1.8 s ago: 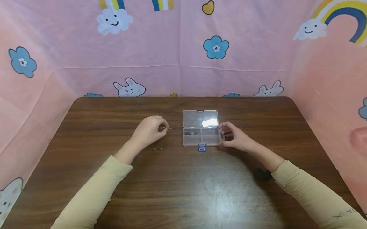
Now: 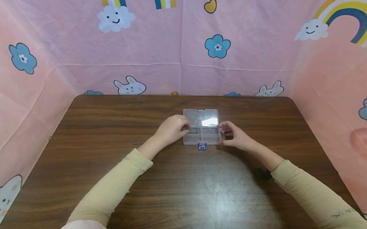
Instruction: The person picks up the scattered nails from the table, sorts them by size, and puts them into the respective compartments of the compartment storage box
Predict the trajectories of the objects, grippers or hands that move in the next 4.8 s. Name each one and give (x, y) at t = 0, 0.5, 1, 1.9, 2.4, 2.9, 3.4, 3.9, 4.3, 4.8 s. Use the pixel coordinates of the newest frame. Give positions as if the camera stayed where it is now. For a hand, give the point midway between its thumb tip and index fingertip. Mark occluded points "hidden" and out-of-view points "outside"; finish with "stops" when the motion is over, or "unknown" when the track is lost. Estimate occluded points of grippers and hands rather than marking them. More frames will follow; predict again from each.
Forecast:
long metal nail: hidden hidden hidden (158, 147) (159, 147) (160, 145) (172, 137) (184, 129) (191, 128) (192, 130)
left hand: (184, 130) (175, 130) (167, 135) (153, 146) (151, 147) (152, 145) (164, 139) (176, 130) (183, 127) (186, 129)

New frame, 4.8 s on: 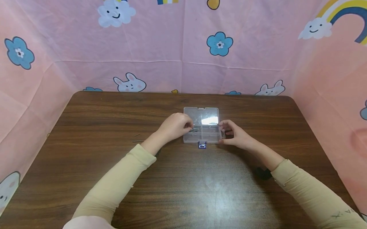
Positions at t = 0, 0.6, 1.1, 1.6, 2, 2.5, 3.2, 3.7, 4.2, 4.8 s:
long metal nail: (139, 141) (139, 141) (139, 141) (139, 141) (139, 141) (139, 141) (139, 141) (140, 140) (141, 140) (146, 138)
left hand: (186, 128) (187, 128) (183, 127) (173, 127) (163, 128) (152, 128) (137, 131) (132, 139) (132, 141) (138, 138)

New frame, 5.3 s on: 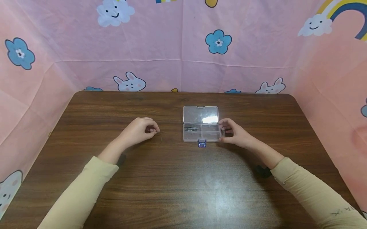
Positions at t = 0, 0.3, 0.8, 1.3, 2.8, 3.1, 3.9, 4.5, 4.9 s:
long metal nail: (158, 132) (167, 130) (180, 126) (190, 126) hidden hidden hidden hidden hidden
left hand: (151, 132) (159, 130) (172, 127) (183, 125) (181, 125) (174, 125) (158, 130) (152, 135) (152, 135)

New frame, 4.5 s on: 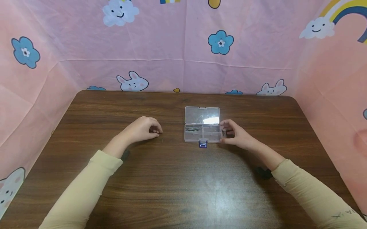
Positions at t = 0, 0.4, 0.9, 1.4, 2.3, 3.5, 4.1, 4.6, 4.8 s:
short thin nail: (159, 134) (159, 134) (159, 134) (168, 131) (191, 133) stops
left hand: (154, 134) (153, 134) (153, 134) (161, 131) (183, 133) (183, 132) (169, 131) (154, 130) (149, 130)

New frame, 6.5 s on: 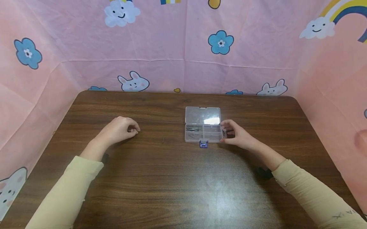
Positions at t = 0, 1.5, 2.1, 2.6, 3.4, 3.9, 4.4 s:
short thin nail: (138, 132) (164, 127) (180, 128) (189, 130) (191, 134) hidden hidden
left hand: (132, 132) (157, 128) (172, 128) (181, 130) (185, 133) (181, 131) (172, 130)

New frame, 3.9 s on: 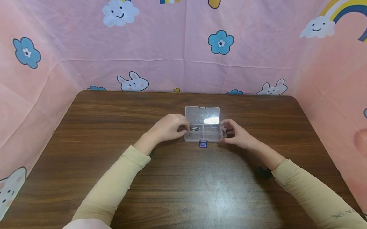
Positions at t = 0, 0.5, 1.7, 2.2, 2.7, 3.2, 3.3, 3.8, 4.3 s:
short thin nail: (163, 140) (163, 140) (163, 140) (164, 139) (164, 137) (172, 130) (174, 129) (187, 129) (191, 132)
left hand: (181, 131) (171, 130) (159, 138) (158, 139) (157, 137) (164, 130) (167, 129) (180, 129) (184, 132)

